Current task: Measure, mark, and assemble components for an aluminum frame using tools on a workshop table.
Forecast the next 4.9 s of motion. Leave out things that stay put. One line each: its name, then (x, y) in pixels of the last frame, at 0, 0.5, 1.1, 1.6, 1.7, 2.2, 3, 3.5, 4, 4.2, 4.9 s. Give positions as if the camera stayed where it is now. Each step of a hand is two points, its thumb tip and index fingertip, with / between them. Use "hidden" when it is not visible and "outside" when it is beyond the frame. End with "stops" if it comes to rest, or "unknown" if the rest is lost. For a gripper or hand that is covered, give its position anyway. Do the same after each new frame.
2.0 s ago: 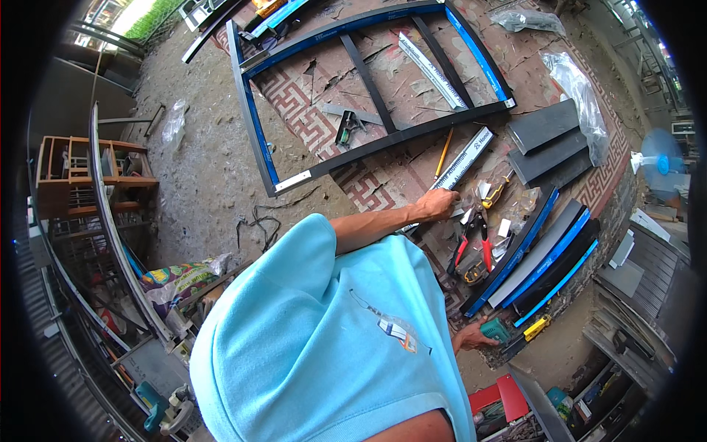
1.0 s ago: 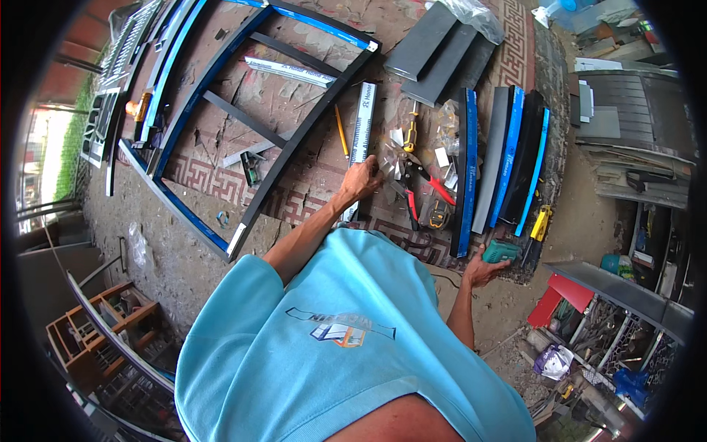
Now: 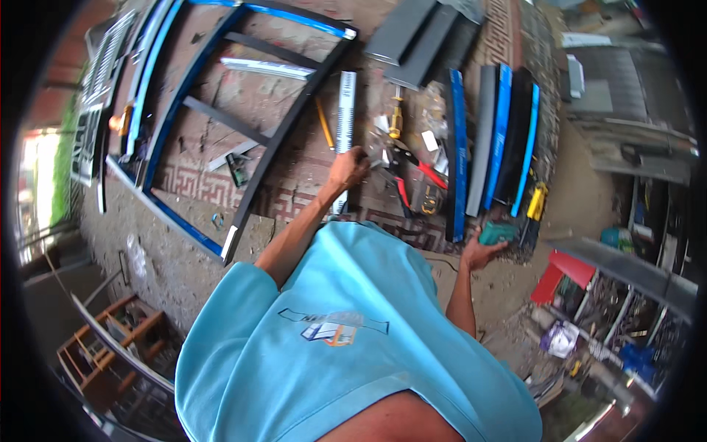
small aluminum angle bracket: hidden hidden hidden (452, 146) (449, 147) (466, 157) (395, 153) (369, 160) (369, 168) (355, 170) (290, 121)
small aluminum angle bracket: hidden hidden (367, 145) (386, 150) (382, 151) (378, 160) (389, 152) (373, 147) stops
left hand: (369, 160)/(365, 158) (382, 179)/(386, 165) (375, 163)/(375, 162) (392, 162)/(376, 140) (393, 166)/(373, 138) (383, 163)/(384, 151) (383, 157)/(381, 144) (360, 158)/(376, 153) (362, 161)/(374, 162) (349, 165)/(362, 166) (299, 142)/(284, 119)
right hand: (480, 230)/(511, 245) (478, 232)/(508, 246) (476, 235)/(509, 246) (433, 154)/(447, 154) (432, 159)/(442, 157) (470, 161)/(465, 159) (392, 166)/(406, 146) (366, 181)/(390, 136) (361, 180)/(379, 146) (346, 181)/(356, 144) (289, 133)/(293, 95)

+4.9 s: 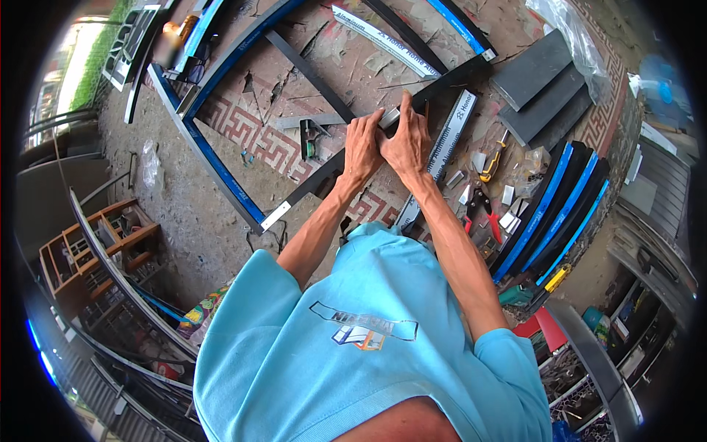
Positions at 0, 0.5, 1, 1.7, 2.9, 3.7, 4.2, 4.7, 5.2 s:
green electric drill: (517, 295) (517, 295) (517, 295) (516, 307) (529, 346) (520, 348) stops
small aluminum angle bracket: (389, 117) (390, 119) (397, 132) (441, 199) (502, 306) stops
left hand: (385, 139)/(382, 111) (394, 130)/(386, 105) (399, 137)/(395, 121) (440, 203)/(439, 197) (491, 307)/(499, 305) (488, 308)/(495, 304) stops
right hand: (381, 128)/(405, 93) (472, 204)/(499, 189) (478, 256)/(487, 254) (498, 307)/(524, 315) (517, 355)/(533, 341) (512, 364)/(527, 345) (511, 359)/(528, 342) stops

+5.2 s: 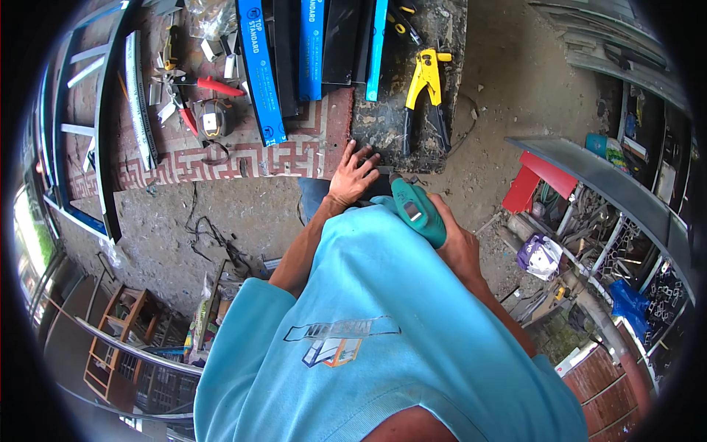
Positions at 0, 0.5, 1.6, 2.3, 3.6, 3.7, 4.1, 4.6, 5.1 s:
green electric drill: (418, 212) (415, 214) (409, 211) (412, 208) (469, 194) (453, 177) (404, 177) (470, 253) (454, 211)
small aluminum angle bracket: (382, 169) (380, 167) (382, 168) (384, 169) hidden hidden (192, 151) (180, 137) (180, 137)
small aluminum angle bracket: hidden hidden hidden hidden hidden hidden (233, 63) (245, 58) (360, 135)
left hand: (372, 177)/(374, 172) (366, 167)/(378, 146) (367, 169)/(379, 147) (369, 172)/(381, 149) (375, 166)/(381, 155) (372, 164)/(380, 149) (207, 150)/(189, 139) (263, 95)/(259, 75) (362, 149)/(350, 129)
right hand: (416, 239)/(434, 193) (414, 243)/(435, 197) (414, 238)/(425, 188) (417, 233)/(428, 185) (461, 238)/(491, 187) (442, 221)/(466, 176) (402, 216)/(406, 175) (448, 302)/(480, 257) (456, 254)/(471, 206)

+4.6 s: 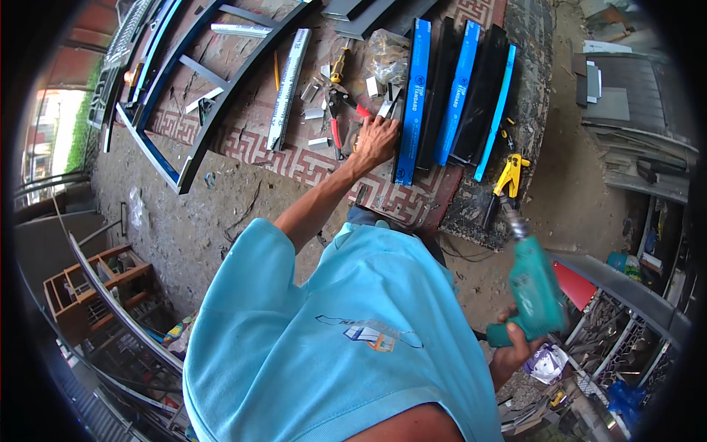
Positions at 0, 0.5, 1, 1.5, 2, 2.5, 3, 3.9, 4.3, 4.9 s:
green electric drill: (534, 290) (515, 272) (495, 280) (495, 274) (487, 271) (488, 269) (486, 270) (486, 271) (485, 268) (480, 267)
small aluminum angle bracket: (386, 109) (453, 205) (456, 237) (457, 237) (456, 238) (457, 238) (457, 237) (456, 238) (457, 236) hidden
left hand: (390, 145)/(393, 128) (453, 216)/(448, 198) (445, 241)/(453, 235) (445, 243)/(451, 238) (445, 242)/(450, 235) (446, 243)/(451, 236) (447, 242)/(451, 236) (443, 236)/(457, 219) (443, 233)/(457, 217) (449, 237)/(460, 219)
right hand: (514, 326)/(538, 296) (512, 305)/(526, 272) (498, 305)/(512, 270) (497, 301)/(512, 264) (493, 300)/(502, 257) (495, 294)/(502, 254) (494, 296)/(498, 255) (494, 297)/(500, 258) (490, 292)/(497, 253) (487, 287)/(491, 250)

